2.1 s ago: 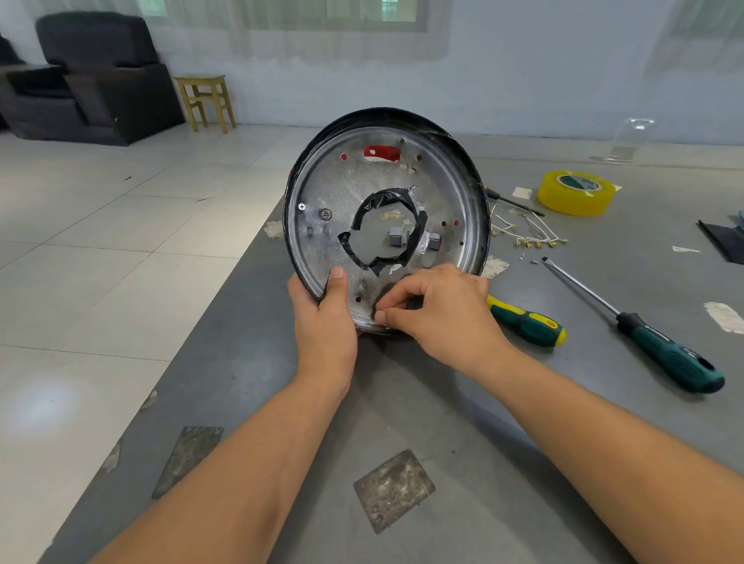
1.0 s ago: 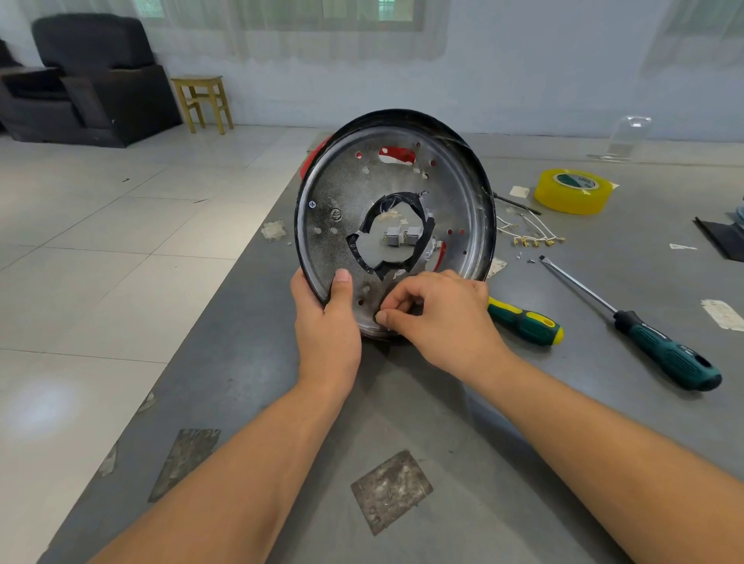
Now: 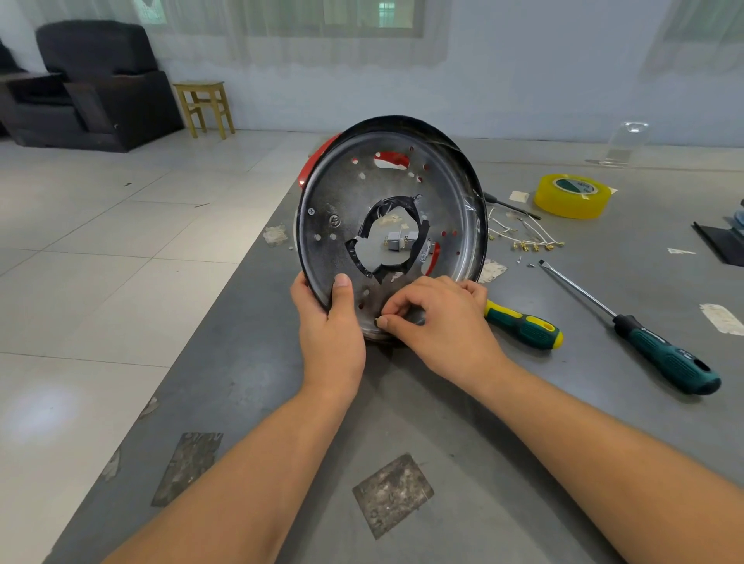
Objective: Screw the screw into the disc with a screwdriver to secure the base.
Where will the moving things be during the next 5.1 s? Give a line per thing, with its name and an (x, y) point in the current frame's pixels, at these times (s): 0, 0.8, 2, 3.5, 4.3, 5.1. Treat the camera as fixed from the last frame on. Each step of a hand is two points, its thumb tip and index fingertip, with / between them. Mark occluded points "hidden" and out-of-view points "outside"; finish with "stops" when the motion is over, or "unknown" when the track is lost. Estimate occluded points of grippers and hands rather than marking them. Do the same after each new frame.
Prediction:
round metal disc with black rim and red base: (391, 230) (386, 229) (303, 212) (319, 211) (338, 216) (338, 219)
yellow and green screwdriver: (495, 312) (495, 312) (465, 263) (404, 327) (410, 328) (412, 333)
small silver screw: (377, 322) (373, 319) (335, 293) (331, 293) (338, 298) (341, 301)
left hand: (338, 277)/(321, 262) (336, 275)/(321, 261) (288, 275)/(288, 274) (294, 272)/(272, 261) (306, 273)/(279, 258) (307, 275)/(281, 263)
right hand: (379, 311)/(389, 312) (378, 314)/(384, 314) (471, 270)/(469, 273) (407, 327)/(390, 307) (410, 319)/(420, 341) (394, 342)/(423, 345)

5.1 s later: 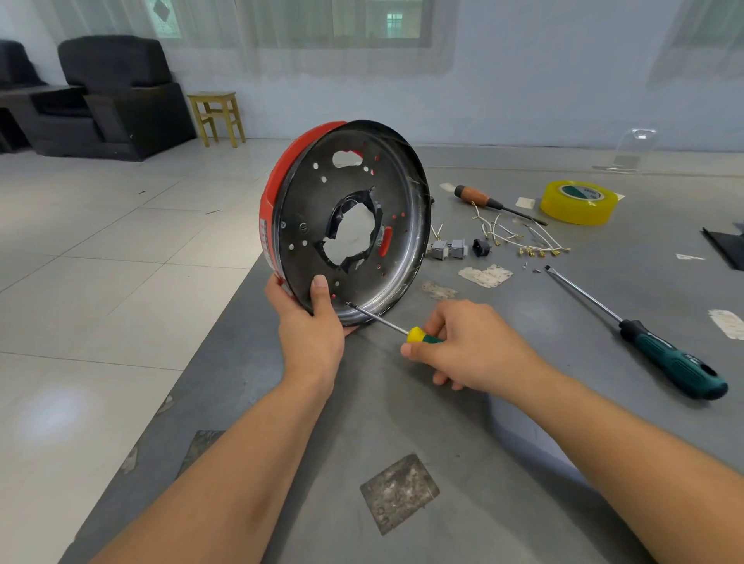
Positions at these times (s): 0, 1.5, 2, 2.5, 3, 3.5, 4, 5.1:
round metal disc with black rim and red base: (346, 224) (345, 219) (327, 220) (328, 224) (332, 226) (326, 226) (328, 226) (335, 226)
yellow and green screwdriver: (418, 336) (420, 330) (416, 292) (419, 292) (420, 286) (418, 281) (420, 282) (411, 288)
right hand: (401, 345)/(429, 348) (415, 333)/(428, 326) (438, 299)/(437, 272) (450, 269)/(458, 280) (454, 260)/(461, 270) (452, 259)/(451, 257) (460, 249)/(461, 255) (445, 245)/(461, 263)

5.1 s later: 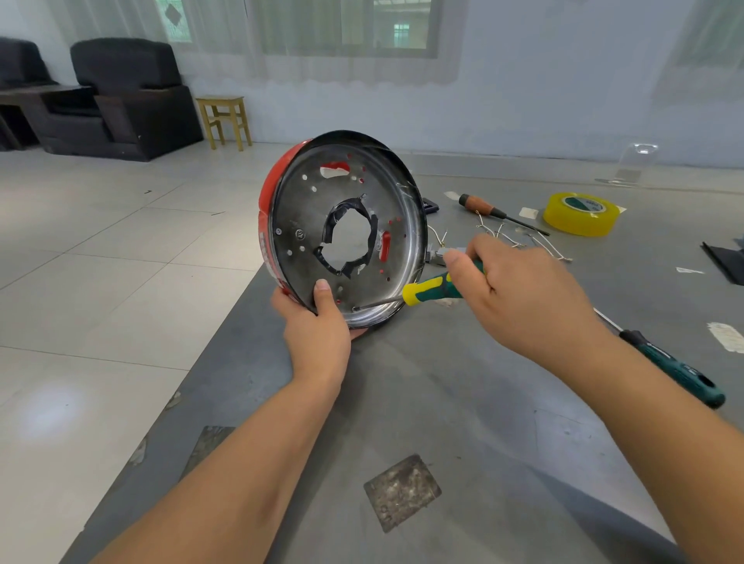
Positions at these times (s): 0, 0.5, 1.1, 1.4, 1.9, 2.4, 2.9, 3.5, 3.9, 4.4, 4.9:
round metal disc with black rim and red base: (344, 230) (341, 230) (338, 229) (334, 227) (318, 220) (374, 229) (411, 210) (396, 232) stops
yellow and green screwdriver: (420, 292) (420, 291) (426, 294) (428, 291) (471, 289) (490, 315) stops
small silver screw: (355, 308) (354, 306) (355, 306) (351, 303) (346, 295) (366, 313) (341, 266) (314, 239) (313, 231) stops
left hand: (317, 284)/(298, 282) (315, 283)/(300, 281) (315, 281)/(298, 280) (312, 281)/(295, 280) (305, 279)/(295, 276) (303, 263)/(327, 264) (392, 278)/(384, 278) (361, 273)/(351, 271) (391, 308)/(376, 290) (377, 304)/(370, 285) (370, 287)/(366, 279)
right hand: (453, 252)/(467, 270) (448, 255)/(458, 283) (449, 271)/(465, 284) (449, 269)/(454, 282) (500, 294)/(493, 282) (495, 259)/(481, 258) (437, 293)/(447, 272) (426, 314)/(415, 317) (421, 320)/(398, 323) (417, 314)/(401, 316) (424, 298)/(401, 313)

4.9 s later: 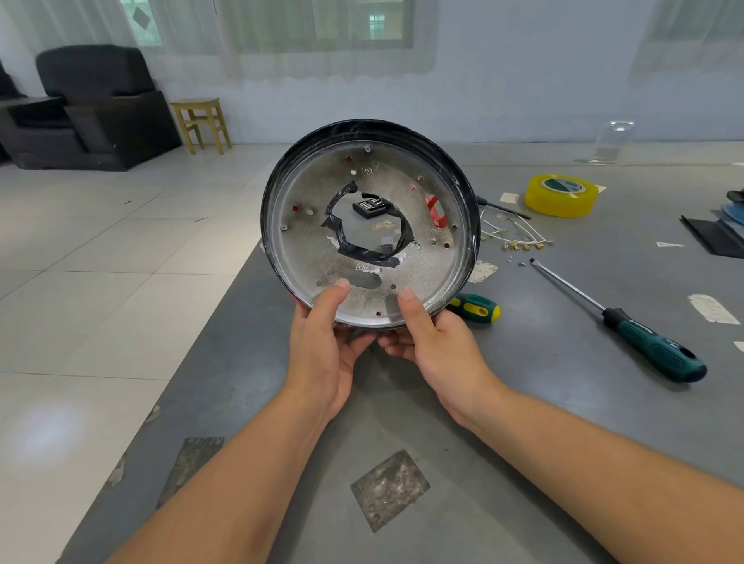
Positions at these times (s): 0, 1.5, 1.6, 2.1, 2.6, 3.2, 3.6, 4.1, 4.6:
round metal disc with black rim and red base: (371, 224) (370, 221) (369, 221) (365, 224) (327, 215) (323, 214) (328, 216) (346, 220) (367, 223)
small silver screw: (284, 227) (281, 235) (281, 234) (278, 240) (248, 238) (247, 231) (251, 231) (267, 225) (286, 219)
small silver screw: hidden hidden hidden hidden hidden hidden hidden (384, 275) (370, 306)
left hand: (346, 284)/(345, 276) (350, 284)/(336, 283) (365, 295)/(340, 284) (374, 306)/(344, 288) (345, 292)/(311, 278) (335, 286)/(303, 272) (337, 287)/(306, 275) (342, 291)/(311, 276) (354, 293)/(318, 275)
right hand: (403, 290)/(381, 307) (402, 303)/(390, 286) (402, 302)/(393, 285) (404, 302)/(391, 292) (501, 250)/(494, 266) (513, 248)/(514, 249) (507, 238)/(503, 241) (389, 276)/(384, 270) (370, 306)/(370, 301)

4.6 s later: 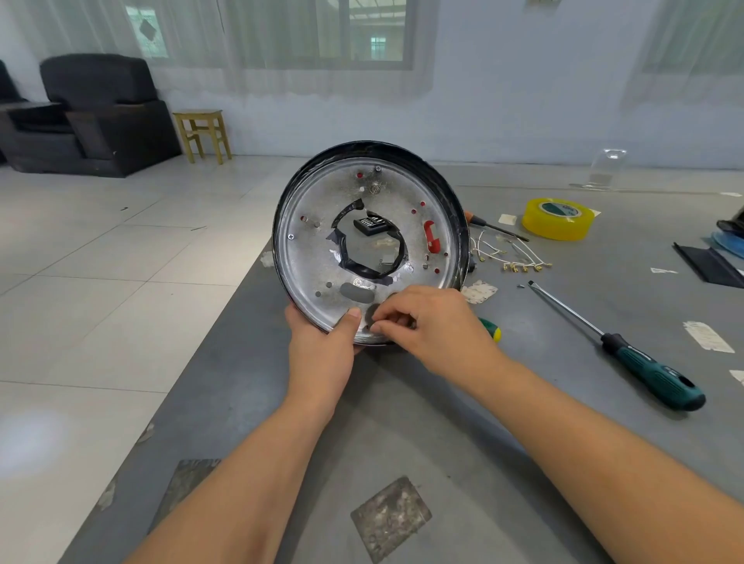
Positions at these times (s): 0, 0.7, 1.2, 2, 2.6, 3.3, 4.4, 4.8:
round metal disc with black rim and red base: (371, 243) (380, 244) (383, 245) (387, 242) (371, 243) (291, 228) (300, 234) (309, 233)
yellow and green screwdriver: (489, 330) (489, 330) (489, 330) (489, 330) (489, 330) (444, 306) (408, 320) (404, 320)
small silver screw: (291, 236) (300, 234) (302, 233) (305, 233) (292, 233) (212, 246) (226, 243) (232, 238)
small silver screw: (372, 326) (371, 333) (372, 334) (374, 331) (361, 327) (319, 311) (326, 318) (320, 317)
left hand: (357, 312)/(320, 292) (365, 312)/(326, 295) (364, 313)/(325, 293) (366, 314)/(332, 290) (353, 308)/(315, 289) (305, 301)/(272, 288) (298, 305)/(256, 288) (305, 305)/(262, 286)
right hand: (373, 327)/(372, 321) (373, 329)/(371, 329) (373, 330)/(376, 329) (375, 329)/(381, 325) (421, 311)/(427, 300) (463, 313)/(463, 296) (443, 329)/(448, 300) (438, 330)/(444, 302)

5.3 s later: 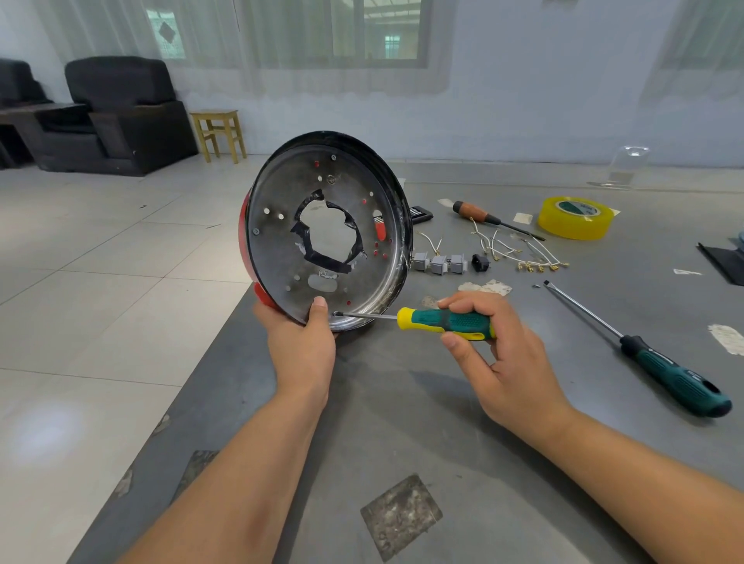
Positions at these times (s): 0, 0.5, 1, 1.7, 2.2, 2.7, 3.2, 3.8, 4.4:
round metal disc with black rim and red base: (327, 231) (327, 235) (330, 237) (334, 237) (342, 238) stops
yellow and green screwdriver: (415, 320) (409, 333) (414, 323) (417, 316) (420, 310) (419, 312) (408, 291) (408, 285) (394, 293)
small silver screw: (256, 230) (261, 230) (265, 230) (267, 230) (275, 229) (279, 227) (272, 231) stops
small silver screw: (335, 313) (335, 315) (339, 318) (343, 318) (347, 319) stops
left hand: (318, 300)/(272, 280) (317, 303)/(280, 287) (319, 303)/(279, 284) (321, 303)/(278, 282) (326, 304)/(291, 286) stops
right hand: (447, 334)/(451, 304) (441, 356)/(436, 324) (453, 331)/(444, 314) (459, 320)/(452, 292) (457, 293)/(454, 293) (448, 290)/(471, 289) (433, 252)/(446, 258) (428, 262)/(398, 237) (394, 251)/(391, 261)

